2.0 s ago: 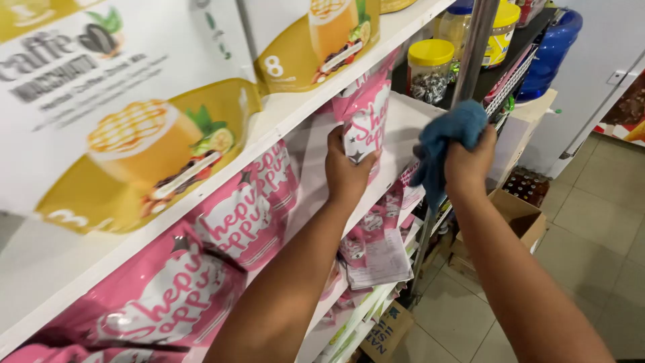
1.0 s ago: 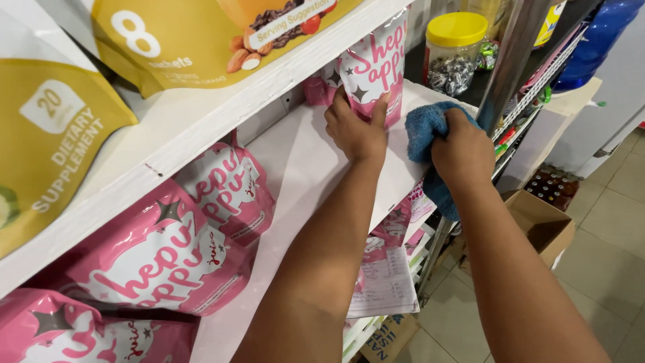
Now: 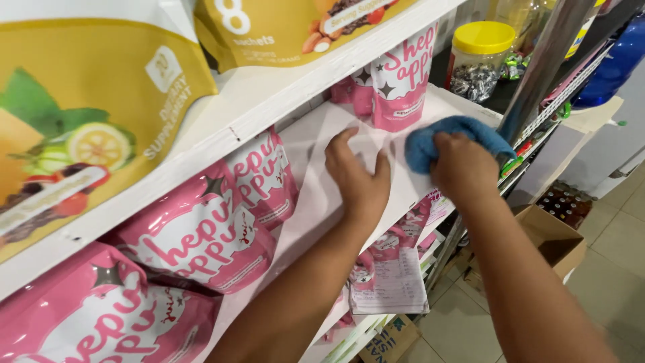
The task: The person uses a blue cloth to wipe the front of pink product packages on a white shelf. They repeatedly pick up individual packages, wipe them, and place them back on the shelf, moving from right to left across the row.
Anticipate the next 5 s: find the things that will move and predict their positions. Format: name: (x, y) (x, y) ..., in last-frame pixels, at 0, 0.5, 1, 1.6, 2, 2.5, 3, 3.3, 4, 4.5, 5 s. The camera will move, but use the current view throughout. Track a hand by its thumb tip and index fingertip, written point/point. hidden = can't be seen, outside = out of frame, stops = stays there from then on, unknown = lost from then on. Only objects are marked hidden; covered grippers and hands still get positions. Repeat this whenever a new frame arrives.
blue cloth: (448, 139) (350, 150) (348, 133) (348, 183) (351, 192) (345, 157) (341, 157) (339, 162) (352, 277) (251, 265) (291, 251)
pink Shepu Appu pouch: (202, 234) (202, 234) (202, 234) (202, 234) (202, 234) (202, 234) (202, 234) (202, 234) (202, 234) (196, 252) (239, 248)
left hand: (383, 155)/(352, 129) (307, 218)/(312, 195) (306, 221)/(300, 192) (298, 229)/(291, 195) (285, 244)/(277, 208) (299, 250)/(294, 212) (306, 241)/(301, 201) (311, 251)/(312, 213) outside/(240, 350) outside outside/(167, 338)
right hand: (439, 158)/(439, 149) (318, 180)/(315, 149) (303, 159)/(302, 137) (350, 182)/(354, 153) (362, 158)/(374, 113) (316, 174)/(327, 144) (315, 149)/(313, 132) (322, 175)/(322, 153) (341, 265)/(347, 244) (236, 248)/(257, 165) (284, 212)/(284, 185)

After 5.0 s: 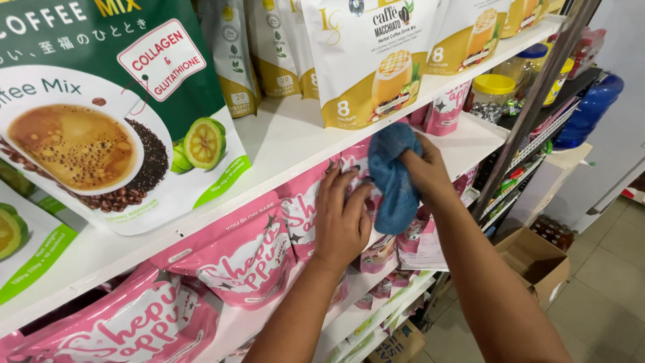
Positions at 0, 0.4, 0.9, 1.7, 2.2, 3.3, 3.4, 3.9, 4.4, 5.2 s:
blue cloth: (394, 176) (449, 178) (390, 180) (404, 160) (429, 152) (437, 156) (431, 185) (433, 192) (435, 190) (428, 211)
pink Shepu Appu pouch: (361, 173) (400, 191) (382, 174) (404, 200) (403, 190) (400, 172) (399, 163) (408, 139) (388, 142) (392, 140)
left hand: (362, 206)/(367, 185) (406, 214)/(352, 174) (393, 184)/(381, 164) (420, 200)/(410, 172) (420, 198)/(413, 175) (423, 198)/(401, 170) (423, 189)/(397, 163) (426, 166)/(401, 140) (404, 174)/(394, 158) (403, 164)/(392, 144)
right hand: (397, 151)/(394, 138) (461, 138)/(450, 131) (400, 186)/(395, 151) (421, 168)/(423, 142) (439, 150)/(444, 128) (444, 159)/(453, 143) (429, 203)/(442, 185) (442, 184)/(439, 178) (434, 153)/(415, 151) (441, 168)/(412, 163)

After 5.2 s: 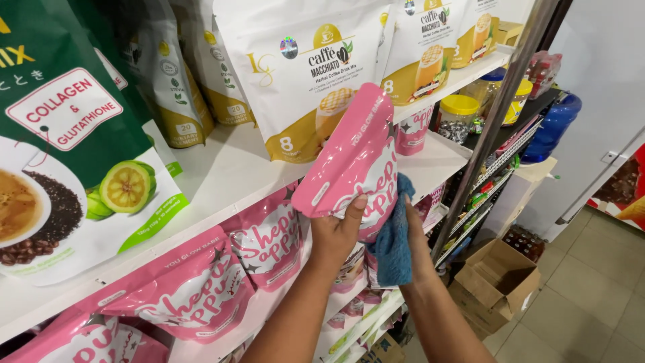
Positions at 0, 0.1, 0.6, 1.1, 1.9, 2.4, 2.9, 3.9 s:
blue cloth: (394, 240) (390, 244) (406, 243) (430, 194) (451, 233) (413, 214) (421, 211) (418, 230)
pink Shepu Appu pouch: (357, 169) (357, 169) (351, 183) (375, 206) (419, 198) (384, 240) (389, 226) (397, 197)
left hand: (363, 197)/(353, 176) (364, 198)/(355, 178) (358, 204)/(352, 189) (368, 206)/(361, 187) (421, 227)/(393, 166) (387, 225)/(379, 183) (398, 233)/(385, 180) (391, 190)/(372, 160)
right hand: (405, 197)/(380, 191) (405, 202)/(379, 191) (396, 218)/(389, 219) (416, 204)/(416, 182) (442, 245)/(469, 207) (414, 210)/(417, 182) (420, 178)/(411, 166) (421, 200)/(403, 186)

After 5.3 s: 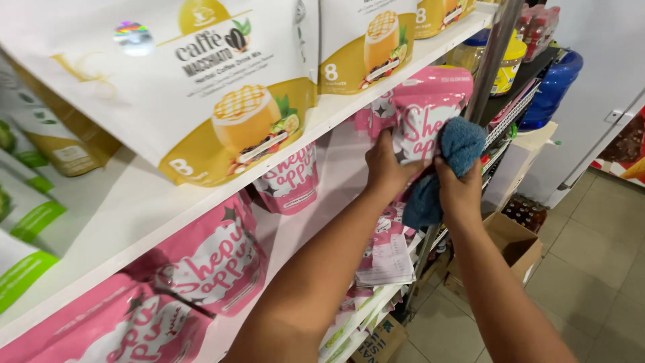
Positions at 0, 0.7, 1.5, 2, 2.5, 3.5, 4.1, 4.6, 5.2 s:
blue cloth: (448, 166) (430, 152) (441, 155) (368, 160) (349, 168) (291, 228) (288, 237) (285, 239) (366, 214)
pink Shepu Appu pouch: (428, 119) (416, 100) (422, 103) (402, 115) stops
pink Shepu Appu pouch: (288, 182) (288, 182) (288, 182) (288, 182) (281, 183) (301, 181) (293, 237) (287, 239) (304, 280)
left hand: (428, 163)/(396, 130) (416, 130)/(384, 112) (428, 138)/(385, 129) (339, 202)/(312, 191) (309, 202)/(245, 197) (296, 237)/(286, 210) (276, 271)/(259, 232) (273, 282)/(255, 236) (291, 352)/(269, 256)
right hand: (438, 159)/(452, 143) (430, 150)/(445, 136) (439, 152)/(451, 140) (361, 172)/(383, 152) (343, 179)/(348, 154) (293, 239)/(297, 207) (288, 234)/(297, 199) (284, 238)/(293, 203) (359, 176)/(359, 171)

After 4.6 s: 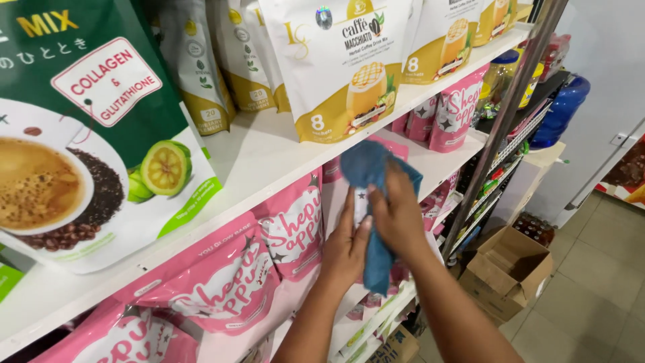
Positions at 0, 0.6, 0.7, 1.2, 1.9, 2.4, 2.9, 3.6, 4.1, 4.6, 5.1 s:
blue cloth: (373, 192) (427, 184) (418, 170) (402, 177) (457, 224) (466, 228) (445, 215) (420, 267) (405, 186) (393, 198) (458, 253)
pink Shepu Appu pouch: (367, 197) (384, 227) (382, 222) (384, 213) (386, 195) (408, 186) (402, 173) (402, 176) (397, 184) (398, 187) (405, 199)
left hand: (367, 222)/(349, 188) (389, 268)/(361, 204) (389, 257)/(359, 201) (390, 249)/(361, 193) (401, 213)/(373, 193) (405, 195)/(382, 182) (407, 178)/(378, 162) (401, 191)/(383, 172) (388, 202)/(381, 178) (379, 212)/(372, 191) (376, 202)/(366, 183)
right hand: (373, 191)/(382, 163) (425, 152)/(421, 150) (418, 156)/(422, 149) (398, 176)/(406, 151) (450, 234)/(476, 218) (470, 229)/(492, 226) (441, 219)/(451, 215) (441, 256)/(432, 247) (405, 188)/(417, 169) (384, 213)/(400, 187) (443, 187)/(419, 187)

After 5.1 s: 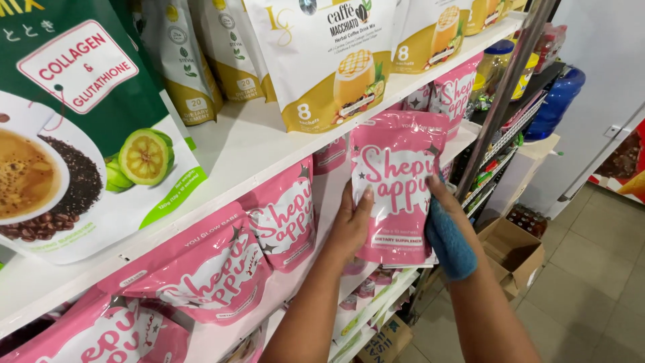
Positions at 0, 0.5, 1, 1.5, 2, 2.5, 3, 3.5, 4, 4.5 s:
blue cloth: (448, 240) (437, 206) (455, 238) (454, 196) (437, 222) (434, 223) (428, 224) (443, 200) (420, 160) (398, 147)
pink Shepu Appu pouch: (397, 188) (398, 181) (408, 192) (412, 212) (386, 179) (394, 168) (402, 134) (397, 127) (390, 115) (372, 104)
left hand: (369, 190)/(359, 172) (403, 204)/(347, 156) (399, 200)/(367, 161) (398, 218)/(376, 178) (385, 175)/(348, 160) (391, 154)/(388, 165) (418, 141)/(370, 138) (414, 139)/(369, 129) (402, 133)/(365, 124) (384, 111)/(341, 105)
right hand: (435, 176)/(412, 176) (427, 177)/(431, 171) (430, 174)/(415, 170) (452, 159)/(431, 156) (432, 188)/(417, 188) (448, 189)/(428, 187) (438, 191)/(425, 197) (455, 178)/(453, 168) (413, 153)/(414, 137) (389, 140)/(394, 123)

